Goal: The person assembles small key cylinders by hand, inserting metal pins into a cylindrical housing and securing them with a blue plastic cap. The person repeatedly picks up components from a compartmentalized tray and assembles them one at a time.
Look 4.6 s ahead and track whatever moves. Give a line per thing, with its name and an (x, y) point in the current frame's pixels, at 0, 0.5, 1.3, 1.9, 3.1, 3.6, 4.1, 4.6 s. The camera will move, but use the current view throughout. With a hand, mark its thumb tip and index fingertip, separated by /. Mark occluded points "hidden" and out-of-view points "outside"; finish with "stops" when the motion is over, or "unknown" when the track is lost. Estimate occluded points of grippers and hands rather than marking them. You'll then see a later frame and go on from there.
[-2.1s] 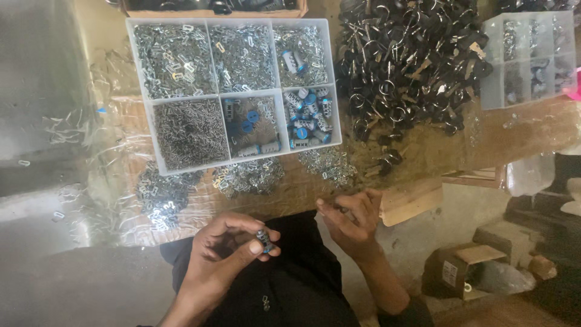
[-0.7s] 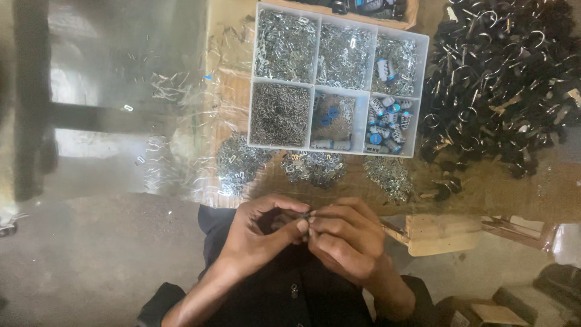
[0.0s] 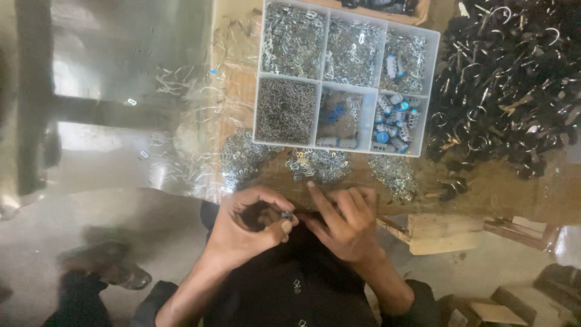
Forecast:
grey lock cylinder with blue cap: (287, 217) (290, 217) (289, 209) (293, 210) (290, 216) (281, 247) (234, 220) (253, 223)
left hand: (287, 227)/(288, 210) (289, 224)/(292, 208) (287, 217)/(290, 201) (292, 220)/(294, 203) (287, 222)/(290, 207) (280, 258)/(281, 246) (230, 218)/(230, 203) (251, 224)/(254, 210)
right hand: (301, 215)/(311, 184) (299, 217)/(313, 182) (298, 210)/(313, 183) (305, 213)/(308, 207) (290, 224)/(301, 232) (286, 253)/(294, 234) (258, 211)/(267, 194) (253, 216)/(257, 211)

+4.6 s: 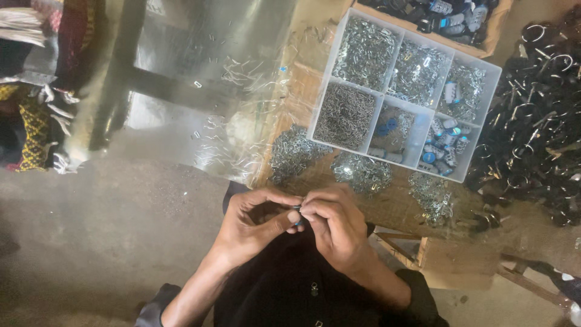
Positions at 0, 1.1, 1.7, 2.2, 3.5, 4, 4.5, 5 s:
grey lock cylinder with blue cap: (298, 216) (294, 214) (304, 235) (285, 206) (288, 209) (289, 209) (308, 214) (336, 267)
left hand: (294, 217)/(298, 204) (289, 213)/(294, 199) (300, 242)/(303, 229) (282, 205)/(285, 190) (286, 217)/(288, 205) (287, 212)/(288, 201) (303, 217)/(306, 204) (330, 272)/(338, 262)
right hand: (300, 209)/(307, 204) (304, 209)/(312, 205) (305, 240)/(320, 219) (301, 205)/(308, 203) (303, 193)/(321, 165) (311, 213)/(318, 209) (306, 217)/(329, 225) (336, 273)/(359, 248)

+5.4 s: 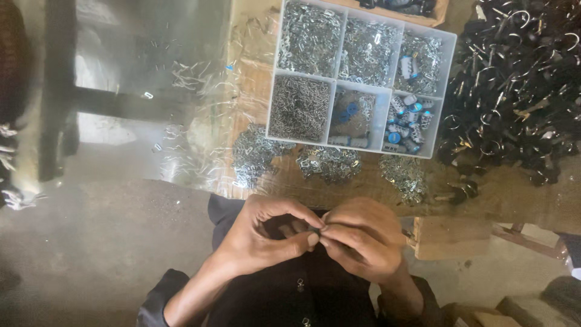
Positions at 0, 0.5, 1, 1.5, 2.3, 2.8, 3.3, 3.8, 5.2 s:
grey lock cylinder with blue cap: (317, 233) (313, 229) (310, 226) (323, 235) (338, 252) hidden hidden hidden hidden
grey lock cylinder with blue cap: hidden hidden hidden hidden hidden hidden hidden (332, 90) (297, 115)
black-headed key with ring: (463, 193) (463, 193) (462, 190) (352, 232) (368, 263) hidden hidden hidden hidden
left hand: (313, 239)/(318, 227) (331, 276)/(338, 266) (308, 236)/(300, 220) (327, 248)/(323, 229) (299, 236)/(288, 215) (314, 188)/(309, 174) (414, 123)/(428, 110) (329, 107)/(332, 75) (292, 117)/(294, 95)
right hand: (318, 236)/(327, 229) (337, 269)/(355, 256) (446, 202)/(450, 193) (355, 235)/(336, 220) (438, 271)/(360, 246) (485, 182)/(493, 180) (472, 185)/(484, 180) (349, 138)/(357, 127) (313, 105)/(314, 105)

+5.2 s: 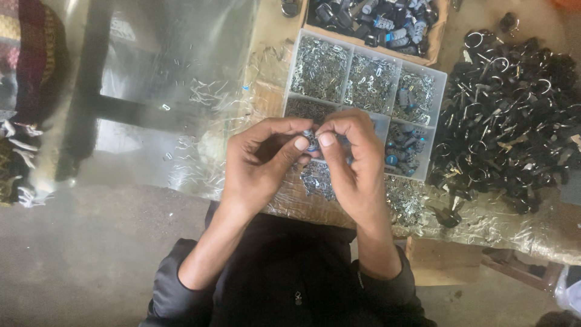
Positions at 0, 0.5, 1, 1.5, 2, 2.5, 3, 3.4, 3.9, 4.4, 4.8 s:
grey lock cylinder with blue cap: (310, 141) (310, 142) (310, 148) (307, 153) (285, 138) (297, 143) (304, 143) (307, 148) (305, 148) (306, 145) (291, 156)
left hand: (304, 142)/(308, 124) (305, 146)/(308, 124) (306, 150)/(309, 132) (303, 153)/(309, 135) (280, 139)/(280, 123) (294, 143)/(297, 125) (299, 144)/(302, 125) (303, 149)/(307, 133) (300, 147)/(303, 131) (297, 144)/(299, 129) (276, 156)/(281, 142)
right hand: (324, 134)/(324, 134) (322, 134)/(321, 136) (318, 145)/(324, 147) (316, 155)/(319, 152) (312, 132)/(324, 126) (316, 133)/(328, 133) (319, 136)/(321, 138) (314, 139)/(324, 143) (312, 140)/(324, 148) (326, 133)/(328, 139) (435, 169)/(465, 151)

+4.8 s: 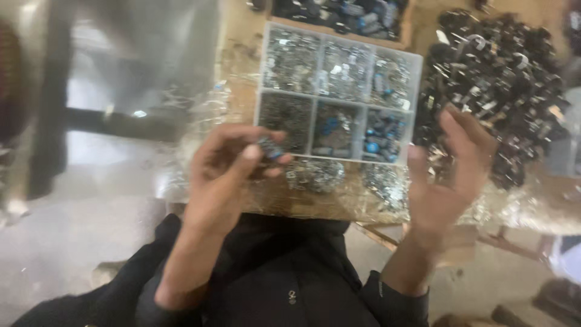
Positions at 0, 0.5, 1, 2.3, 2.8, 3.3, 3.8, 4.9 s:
grey lock cylinder with blue cap: (270, 148) (262, 201) (303, 239) (317, 239) (307, 234) (308, 230) (313, 231) (300, 231)
left hand: (255, 149)/(259, 135) (255, 203)/(252, 189) (296, 239)/(299, 225) (316, 234)/(319, 226) (305, 231)/(308, 222) (305, 228)/(309, 218) (310, 231)/(314, 218) (296, 233)/(301, 219)
right hand: (414, 148)/(441, 128) (423, 210)/(425, 201) (362, 226)/(368, 221) (355, 216)/(368, 193) (346, 223)/(352, 222) (378, 208)/(385, 203) (316, 230)/(338, 242) (310, 233)/(318, 234)

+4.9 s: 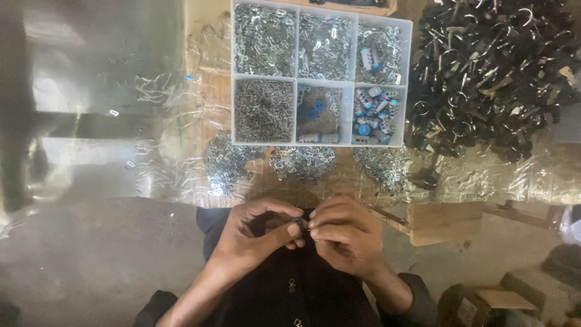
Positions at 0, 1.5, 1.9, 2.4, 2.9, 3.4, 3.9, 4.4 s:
grey lock cylinder with blue cap: (299, 228) (268, 215) (269, 216) (273, 211) (223, 208) (244, 216) (227, 210) (231, 208)
left hand: (294, 230)/(299, 214) (264, 216)/(268, 200) (267, 217)/(270, 202) (271, 221)/(275, 207) (219, 209)/(219, 194) (241, 217)/(245, 201) (223, 209)/(226, 194) (228, 210)/(230, 193)
right hand: (309, 230)/(317, 232) (286, 208)/(297, 178) (292, 209)/(291, 206) (275, 226)/(286, 223) (256, 207)/(256, 188) (249, 214)/(251, 214) (251, 199)/(252, 170) (256, 202)/(258, 199)

